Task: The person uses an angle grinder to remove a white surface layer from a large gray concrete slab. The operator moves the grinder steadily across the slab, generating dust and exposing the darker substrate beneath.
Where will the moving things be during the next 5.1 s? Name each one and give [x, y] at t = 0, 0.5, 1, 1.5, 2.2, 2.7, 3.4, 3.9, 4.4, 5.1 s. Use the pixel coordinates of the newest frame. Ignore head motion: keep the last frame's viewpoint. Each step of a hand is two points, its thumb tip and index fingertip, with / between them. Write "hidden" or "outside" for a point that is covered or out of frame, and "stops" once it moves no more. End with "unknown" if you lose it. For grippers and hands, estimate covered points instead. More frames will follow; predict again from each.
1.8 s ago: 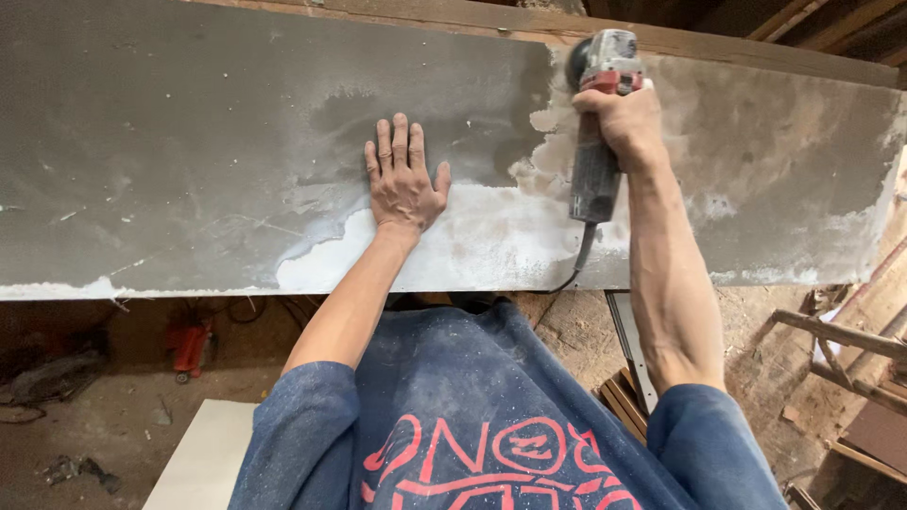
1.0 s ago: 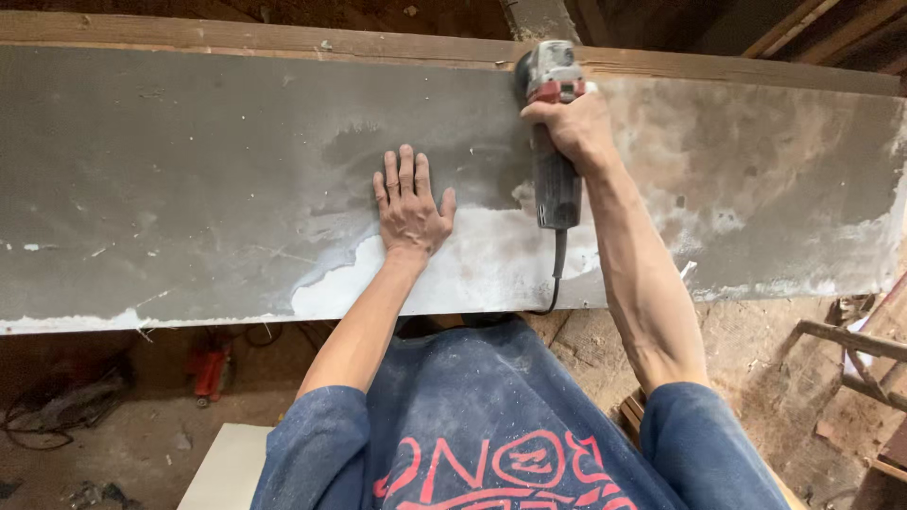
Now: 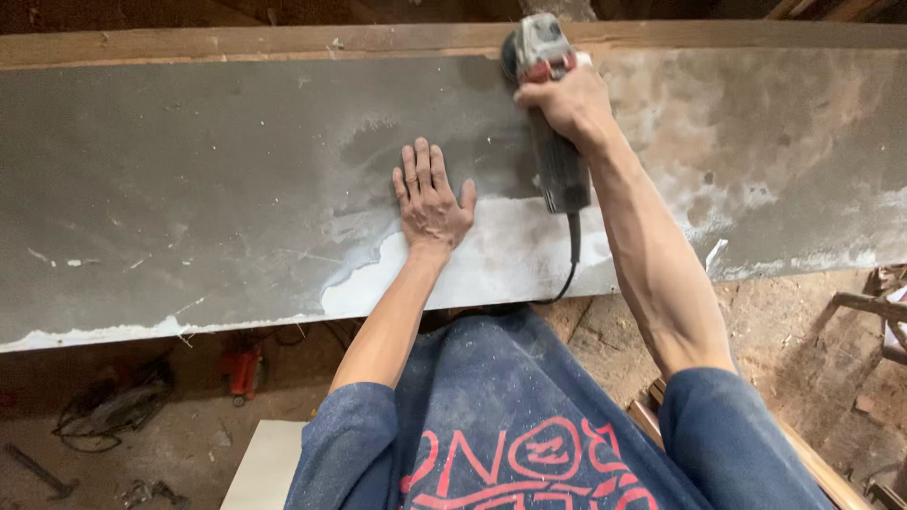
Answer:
red and gray angle grinder: [551, 109] [595, 159] [583, 156] [559, 192] [563, 196] [548, 198] [570, 232] [549, 218] [509, 225] [574, 216]
left hand: [471, 183]/[431, 140] [472, 176]/[433, 134] [463, 167]/[425, 124] [451, 160]/[417, 119] [357, 167]/[319, 126] [373, 166]/[334, 126] [374, 166]/[335, 126] [368, 166]/[328, 125] [364, 173]/[327, 135] [354, 183]/[319, 145]
right hand: [510, 98]/[528, 91] [562, 143]/[585, 135] [540, 143]/[575, 122] [530, 189]/[555, 164] [543, 177]/[572, 167] [520, 184]/[551, 172] [542, 217]/[567, 204] [529, 205]/[555, 195] [485, 220]/[517, 205] [561, 199]/[578, 192]

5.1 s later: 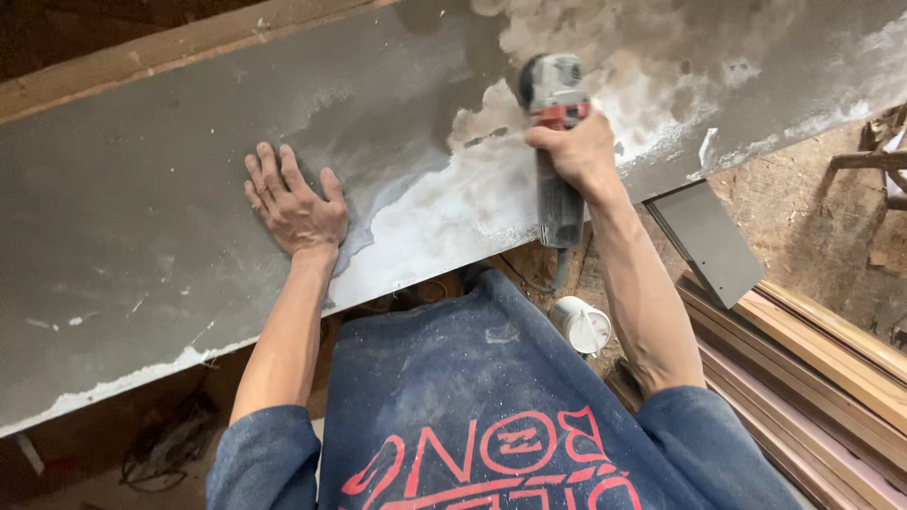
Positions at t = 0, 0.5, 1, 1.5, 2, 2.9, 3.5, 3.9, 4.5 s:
red and gray angle grinder: [557, 146] [570, 110] [524, 143] [532, 109] [557, 89] [517, 91] [479, 81] [502, 51] [476, 71]
left hand: [328, 172]/[281, 142] [338, 169]/[290, 138] [343, 165]/[295, 134] [342, 164]/[293, 133] [343, 166]/[297, 135] [346, 168]/[298, 137] [342, 173]/[297, 144] [344, 182]/[299, 151] [348, 183]/[303, 154]
right hand: [539, 131]/[555, 120] [531, 110]/[544, 97] [499, 134]/[530, 98] [510, 100]/[543, 66] [517, 90]/[540, 69] [495, 77]/[510, 49] [442, 79]/[475, 45] [459, 42]/[491, 17] [434, 63]/[463, 34]

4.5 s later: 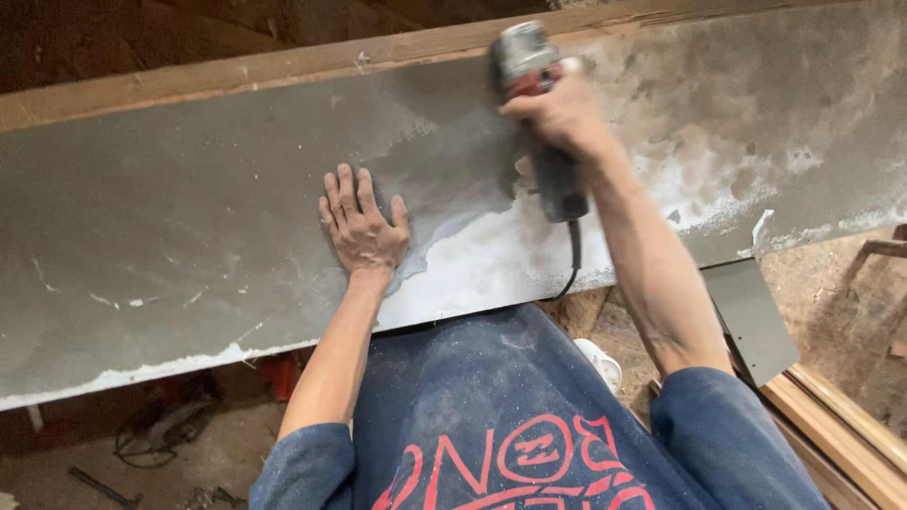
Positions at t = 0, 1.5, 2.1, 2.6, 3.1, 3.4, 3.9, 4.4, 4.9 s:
red and gray angle grinder: [543, 119] [581, 149] [585, 124] [496, 124] [523, 120] [588, 100] [554, 108] [471, 120] [542, 106]
left hand: [396, 201]/[361, 168] [394, 199]/[358, 165] [397, 194]/[363, 161] [399, 201]/[364, 167] [399, 197]/[365, 165] [405, 195]/[370, 164] [410, 194]/[375, 161] stops
right hand: [506, 107]/[535, 83] [549, 146]/[577, 117] [559, 108]/[579, 90] [457, 119]/[495, 82] [483, 116]/[525, 80] [552, 82]/[565, 71] [509, 94]/[531, 76] [426, 114]/[473, 79] [508, 89]/[524, 81]

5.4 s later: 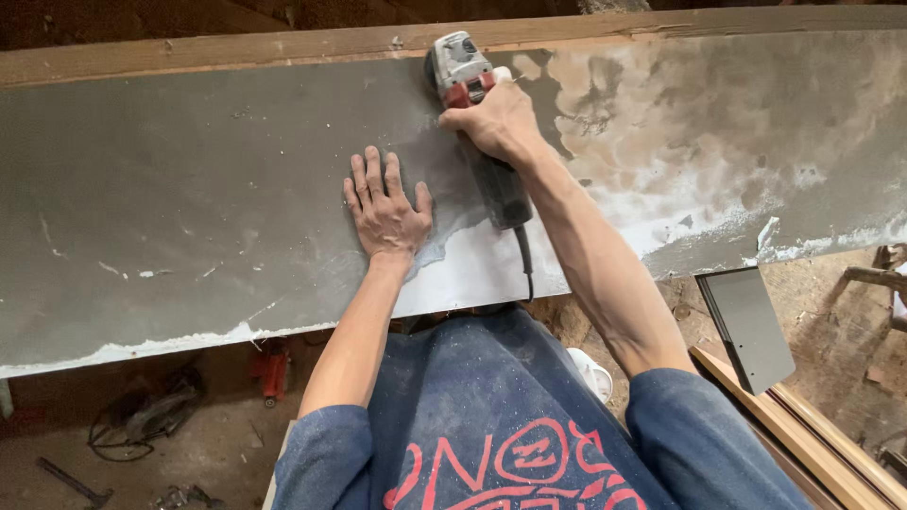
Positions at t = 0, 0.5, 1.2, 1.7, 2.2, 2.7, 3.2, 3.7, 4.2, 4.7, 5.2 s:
red and gray angle grinder: [482, 127] [574, 108] [483, 115] [590, 150] [585, 154] [572, 150] [547, 157] [585, 182] [603, 185] [542, 180] [572, 185]
right hand: [442, 120]/[490, 85] [540, 90]/[556, 82] [439, 108]/[487, 70] [564, 134]/[581, 119] [548, 149]/[576, 127] [554, 126]/[580, 104] [522, 153]/[552, 125] [567, 163]/[602, 134] [558, 178]/[580, 157] [524, 166]/[552, 154] [539, 179]/[573, 151]

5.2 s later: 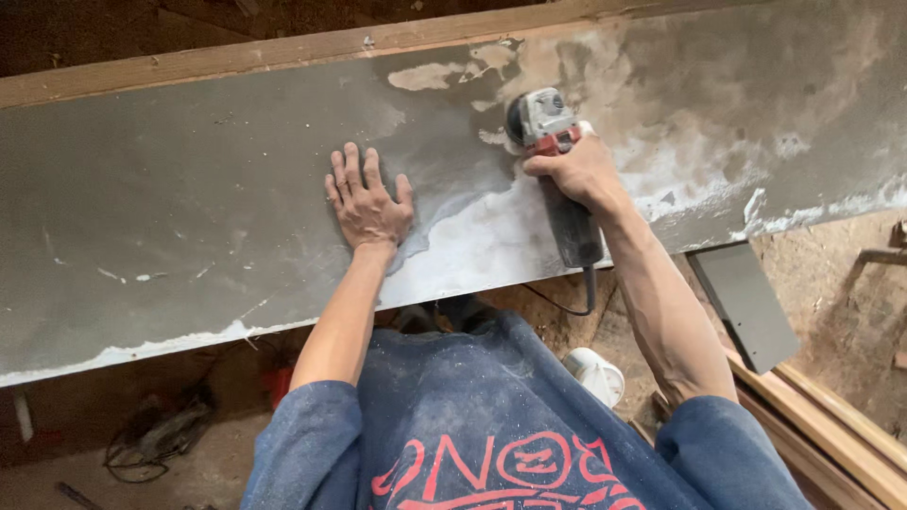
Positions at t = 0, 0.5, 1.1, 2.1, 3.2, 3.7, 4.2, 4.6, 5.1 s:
red and gray angle grinder: [558, 174] [577, 192] [492, 238] [486, 257] [442, 234] [533, 211] [540, 220] [552, 220] [543, 220]
left hand: [400, 181]/[369, 150] [395, 164]/[370, 139] [492, 297]/[478, 246] [498, 316]/[466, 262] [453, 299]/[439, 271] [369, 225]/[334, 171] stops
right hand: [524, 170]/[557, 142] [633, 160]/[579, 150] [521, 219]/[499, 199] [507, 255]/[483, 234] [412, 230]/[437, 210] [507, 198]/[540, 183] [515, 207]/[533, 194] [533, 204]/[551, 194] [517, 207]/[544, 195]

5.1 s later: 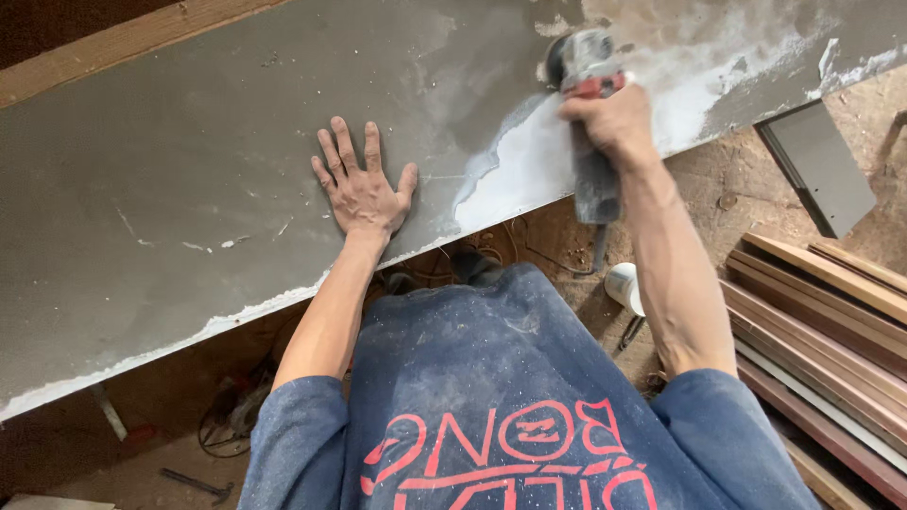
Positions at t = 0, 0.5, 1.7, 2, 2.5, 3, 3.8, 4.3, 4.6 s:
red and gray angle grinder: [592, 125] [545, 165] [586, 127] [575, 142] [581, 152] [550, 146] [537, 136] [544, 134] [571, 110]
right hand: [565, 115]/[590, 97] [516, 167]/[549, 144] [548, 128]/[570, 104] [542, 140]/[560, 122] [547, 145]/[563, 127] [533, 138]/[564, 111] [517, 124]/[540, 103] [522, 121]/[551, 92] [538, 110]/[569, 76]

